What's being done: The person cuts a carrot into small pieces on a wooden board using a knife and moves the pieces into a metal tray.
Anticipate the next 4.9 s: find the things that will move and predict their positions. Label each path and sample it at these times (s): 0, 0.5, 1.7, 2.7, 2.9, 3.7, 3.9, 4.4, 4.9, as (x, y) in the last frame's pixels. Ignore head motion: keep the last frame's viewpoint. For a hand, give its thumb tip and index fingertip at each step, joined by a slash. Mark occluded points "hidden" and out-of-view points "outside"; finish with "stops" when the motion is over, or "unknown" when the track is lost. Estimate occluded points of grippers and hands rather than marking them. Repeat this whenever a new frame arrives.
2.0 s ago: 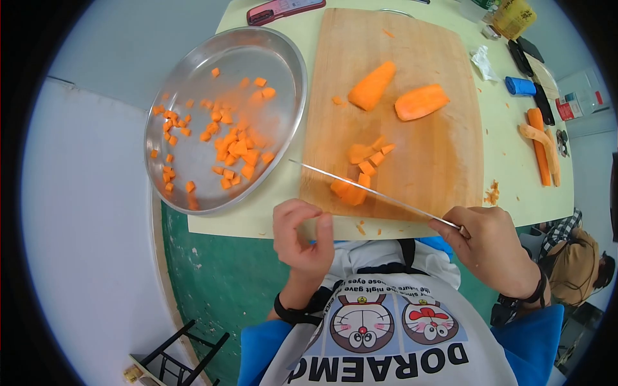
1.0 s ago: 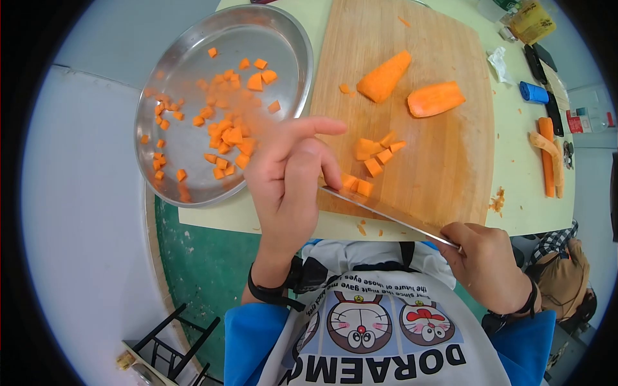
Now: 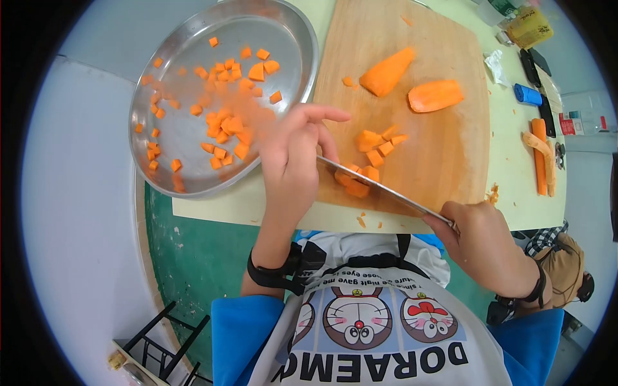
steel cleaver: (384, 188) (416, 158) (446, 190) (505, 158) (515, 158) (492, 167) (489, 167) (479, 166) (483, 165)
bunch of diced carrot pieces: (379, 146) (376, 158) (422, 150) (399, 147) (407, 151) (383, 149) stops
small carrot end chunk: (355, 189) (355, 189) (355, 189) hidden hidden (344, 160) (350, 162) (333, 167) (334, 175)
left hand: (307, 129)/(339, 119) (356, 195)/(357, 170) (388, 111)/(363, 85) (414, 140)/(411, 125) (425, 151)/(411, 150) (334, 168)/(332, 146) (343, 171)/(337, 151) (332, 178)/(322, 160) (335, 182)/(327, 168)
right hand: (433, 228)/(452, 231) (464, 221)/(478, 233) (489, 224)/(503, 215) (523, 213)/(528, 209) (529, 215)/(530, 214) (515, 220)/(517, 218) (512, 221)/(515, 219) (502, 218)/(507, 219) (503, 220)/(506, 219)

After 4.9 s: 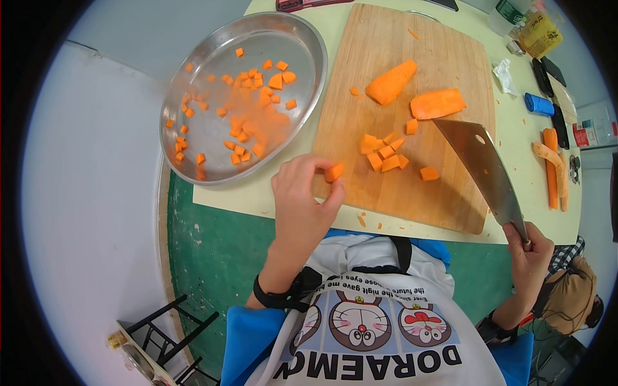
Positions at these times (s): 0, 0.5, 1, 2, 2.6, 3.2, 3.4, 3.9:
steel cleaver: (485, 172) (482, 173) (489, 173) (505, 184) (502, 181) (492, 175) (495, 177) (489, 175)
bunch of diced carrot pieces: (383, 152) (383, 152) (383, 152) (411, 142) (381, 105) (285, 101) (259, 103) (259, 103)
small carrot end chunk: (334, 173) (331, 181) (343, 148) hidden hidden hidden (304, 88) (304, 88)
left hand: (338, 181)/(329, 167) (336, 187)/(334, 167) (346, 154)/(349, 135) (424, 150)/(415, 142) (406, 102)/(390, 99) (361, 99)/(339, 79) (395, 145)/(378, 121) (391, 149)/(384, 140)
right hand: (505, 227)/(509, 228) (503, 229)/(509, 229) (510, 228)/(515, 227) (519, 234)/(525, 234) (518, 236)/(523, 237) (515, 231)/(521, 232) (514, 231)/(520, 232) (508, 228)/(515, 229)

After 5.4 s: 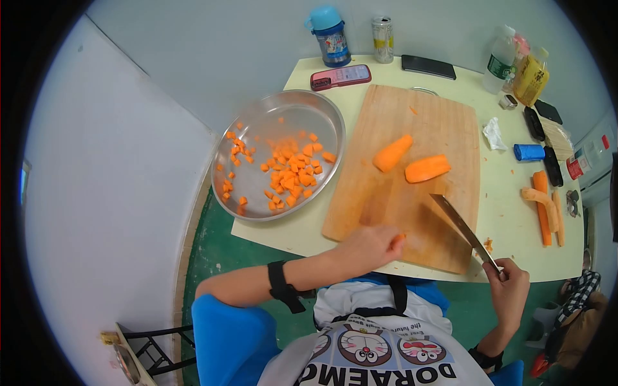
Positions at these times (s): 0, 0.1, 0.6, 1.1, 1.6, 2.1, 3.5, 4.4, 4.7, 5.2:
steel cleaver: (464, 229) (464, 229) (466, 232) (462, 238) (466, 232) (436, 220) (431, 203) (428, 225) (424, 230) (422, 232)
tapered carrot half: (392, 153) (392, 153) (392, 153) (390, 165) (388, 232) (389, 225) stops
left hand: (399, 245)/(391, 241) (375, 206)/(367, 209) (345, 147)/(336, 140) (376, 175)/(377, 156) (372, 242)/(377, 217) (324, 191)/(326, 165) (357, 203)/(355, 191) (388, 237)/(387, 213) stops
right hand: (488, 266)/(497, 268) (489, 268)/(497, 270) (484, 270)/(489, 275) (480, 277)/(486, 275) (486, 267)/(491, 272) (466, 263)/(473, 264) (463, 245)/(472, 253) (457, 261)/(469, 266) (458, 264)/(468, 266) (458, 267)/(470, 268)

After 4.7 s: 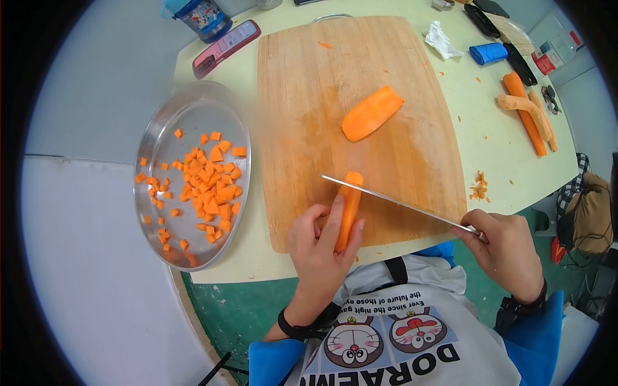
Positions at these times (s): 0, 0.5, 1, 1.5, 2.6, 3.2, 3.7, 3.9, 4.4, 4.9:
steel cleaver: (398, 202) (396, 205) (393, 208) (389, 205) (366, 204) (358, 209) (352, 198) (346, 198) (338, 222) (335, 220)
tapered carrot half: (348, 210) (348, 210) (345, 215) (345, 213) (345, 213) (345, 215) (344, 213) (343, 219) (340, 239) (339, 244)
left hand: (356, 224)/(340, 197) (352, 223)/(339, 201) (354, 225)/(341, 204) (349, 225)/(340, 204) (349, 230)/(339, 217) (352, 231)/(339, 215) (352, 231)/(341, 215) (348, 230)/(337, 216) (352, 233)/(339, 224) (348, 236)/(338, 228)
right hand: (458, 234)/(472, 233) (459, 237)/(475, 234) (452, 243)/(478, 232) (449, 239)/(476, 230) (429, 239)/(464, 238) (422, 245)/(452, 239) (412, 230)/(447, 229) (414, 237)/(451, 236) (407, 254)/(439, 246) (413, 250)/(435, 247)

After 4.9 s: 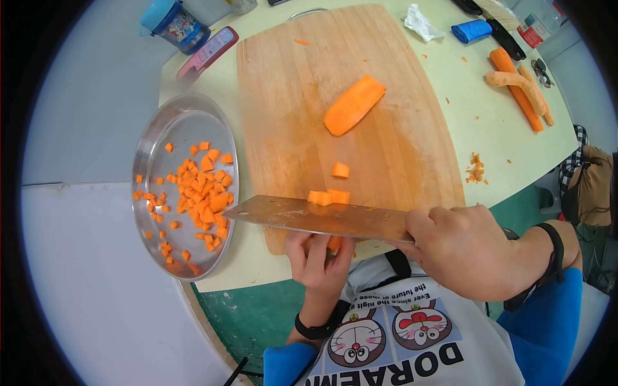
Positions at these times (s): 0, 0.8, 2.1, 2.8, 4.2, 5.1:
steel cleaver: (323, 218) (317, 199) (300, 218) (321, 224) (430, 112) (344, 197)
tapered carrot half: (334, 241) (333, 222) hidden (329, 234) (331, 232) (298, 223)
left hand: (343, 232)/(331, 225) (348, 230)/(327, 221) (339, 238)/(331, 229) (339, 245)/(326, 243) (350, 228)/(329, 200) (308, 230)/(286, 217)
right hand: (407, 242)/(430, 237) (381, 232)/(416, 222) (368, 252)/(399, 241) (390, 253)/(429, 246) (491, 193)/(502, 205) (420, 258)/(445, 258)

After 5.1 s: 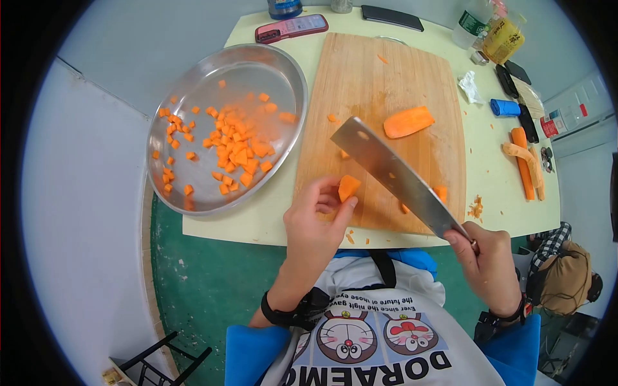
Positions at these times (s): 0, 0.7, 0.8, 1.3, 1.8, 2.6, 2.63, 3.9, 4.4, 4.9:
steel cleaver: (398, 178) (379, 200) (378, 200) (368, 207) (361, 209) (374, 207) (372, 206) (365, 205) (365, 203) (363, 199)
left hand: (349, 199)/(336, 180) (346, 197)/(339, 193) (346, 197)/(341, 194) (345, 198)/(339, 195) (343, 203)/(338, 201) (347, 200)/(341, 200) (347, 199)/(341, 200) (343, 197)/(338, 199) (345, 198)/(339, 199) (349, 204)/(344, 201)
right hand: (445, 238)/(459, 247) (422, 251)/(441, 257) (421, 250)/(441, 256) (415, 254)/(436, 258) (414, 262)/(436, 261) (421, 258)/(443, 260) (420, 257)/(442, 259) (411, 254)/(434, 255) (415, 249)/(435, 255) (409, 242)/(430, 251)

